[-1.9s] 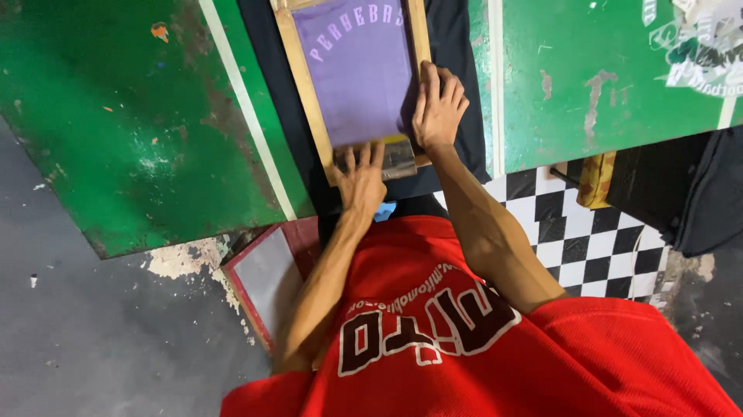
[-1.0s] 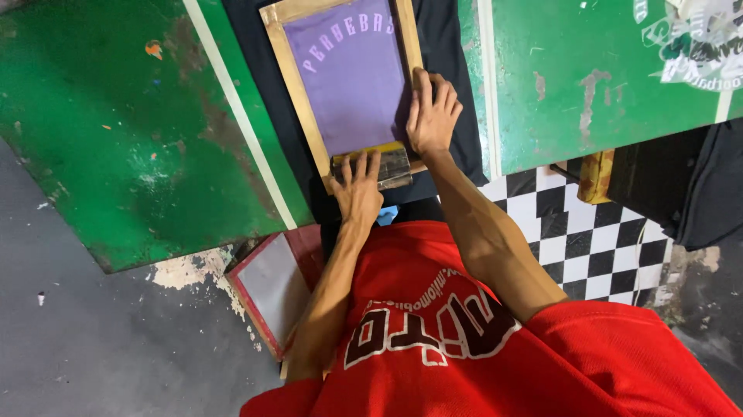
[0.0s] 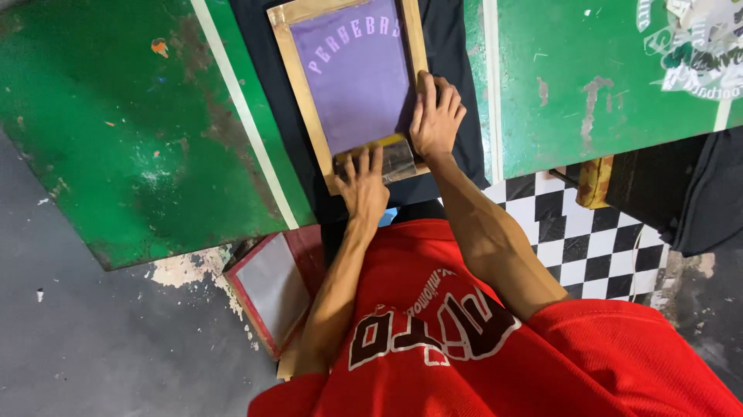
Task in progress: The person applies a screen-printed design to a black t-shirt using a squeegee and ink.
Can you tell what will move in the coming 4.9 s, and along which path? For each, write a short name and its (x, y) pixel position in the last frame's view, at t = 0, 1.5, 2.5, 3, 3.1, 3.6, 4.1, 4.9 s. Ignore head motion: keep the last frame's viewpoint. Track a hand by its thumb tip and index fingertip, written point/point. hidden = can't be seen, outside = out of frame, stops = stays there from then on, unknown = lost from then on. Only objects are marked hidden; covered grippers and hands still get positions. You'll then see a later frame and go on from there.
squeegee with yellow blade: (374, 161) (354, 44) stops
wooden printing screen with purple mesh: (354, 81) (354, 81) (354, 81) (354, 81) (354, 81) (367, 95) (377, 121) (376, 113)
left hand: (374, 179)/(376, 141) (351, 73)/(356, 22) (355, 83)/(357, 29) (368, 143)/(357, 104) (380, 158)/(362, 131) (364, 185)/(368, 166) (360, 194)/(363, 172) (366, 195)/(370, 177)
right hand: (420, 97)/(425, 71) (420, 100)/(425, 73) (422, 97)/(427, 71) (422, 89)/(426, 64) (423, 85)/(427, 60) (429, 169)/(430, 147) (436, 176)/(441, 148) (435, 180)/(441, 159)

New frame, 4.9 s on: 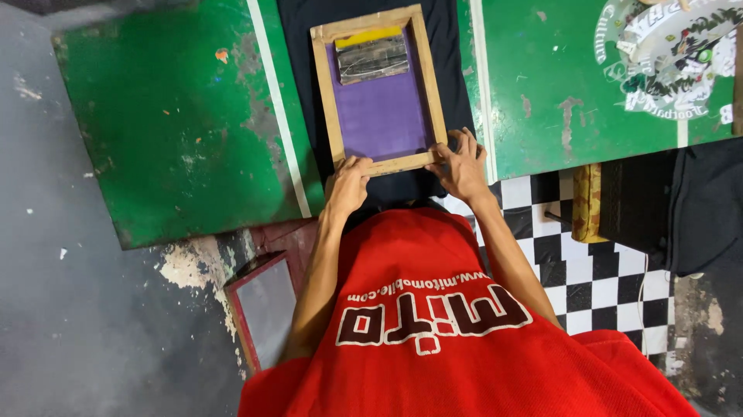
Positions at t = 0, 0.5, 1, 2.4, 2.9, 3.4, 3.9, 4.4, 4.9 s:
squeegee with yellow blade: (371, 56) (371, 56) (376, 50) (376, 55) (384, 148) (374, 61) (380, 130) (375, 54) (390, 144)
left hand: (365, 177)/(370, 160) (374, 142)/(372, 124) (369, 86)/(384, 38) (377, 89)/(382, 47) (386, 175)/(390, 139) (373, 94)/(378, 54) (382, 160)/(386, 124) (372, 86)/(379, 46) (387, 173)/(392, 138)
right hand: (428, 167)/(433, 149) (438, 135)/(437, 135) (433, 94)/(441, 86) (433, 101)/(440, 94) stops

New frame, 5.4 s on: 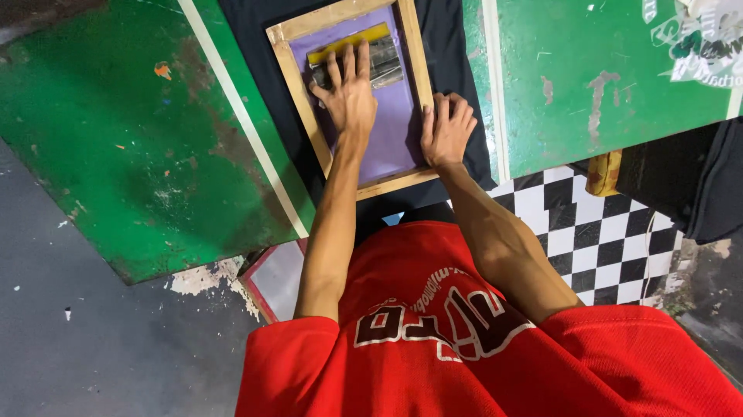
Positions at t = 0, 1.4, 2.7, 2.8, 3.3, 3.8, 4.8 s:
wooden printing screen with purple mesh: (359, 95) (359, 95) (370, 125) (369, 121) (354, 101) (336, 81) (401, 88)
left hand: (361, 92)/(361, 41) (376, 160)/(361, 126) (362, 219)/(361, 202) (361, 218)/(359, 200) (354, 199)/(354, 182) (337, 173)/(329, 158) (358, 125)/(340, 123)
right hand: (428, 107)/(436, 94) (429, 107)/(437, 95) (432, 204)/(440, 175) (431, 202)/(439, 173) (417, 186)/(422, 162) (391, 144)/(414, 103) (458, 104)/(482, 74)

